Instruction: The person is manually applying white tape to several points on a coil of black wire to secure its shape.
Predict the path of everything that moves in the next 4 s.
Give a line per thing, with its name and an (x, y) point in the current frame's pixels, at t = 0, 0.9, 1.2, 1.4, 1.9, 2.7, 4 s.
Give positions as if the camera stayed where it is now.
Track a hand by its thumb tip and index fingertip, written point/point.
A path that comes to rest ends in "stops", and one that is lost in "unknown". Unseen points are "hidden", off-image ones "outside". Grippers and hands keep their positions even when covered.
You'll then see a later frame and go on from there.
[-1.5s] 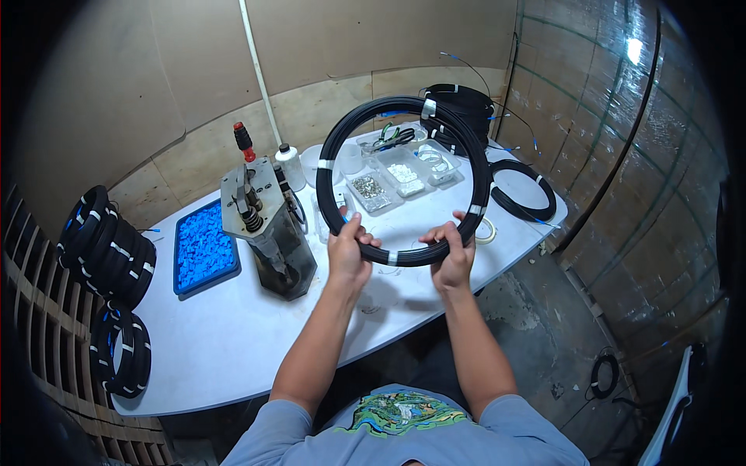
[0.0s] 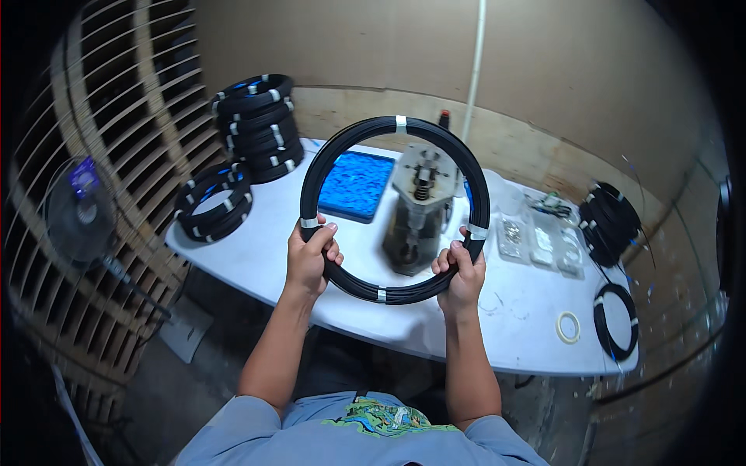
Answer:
taped black wire coil: (395, 210) (218, 209) (209, 193) (207, 183) (216, 192) stops
left hand: (332, 225)/(325, 221) (177, 214)/(175, 216) (168, 204)/(171, 209) (169, 195)/(173, 199) (184, 201)/(180, 203) stops
right hand: (457, 242)/(462, 228) (265, 199)/(278, 177) (244, 183)/(256, 162) (241, 170)/(253, 150) (245, 173)/(254, 158) (251, 169)/(258, 163) (249, 170)/(258, 163)

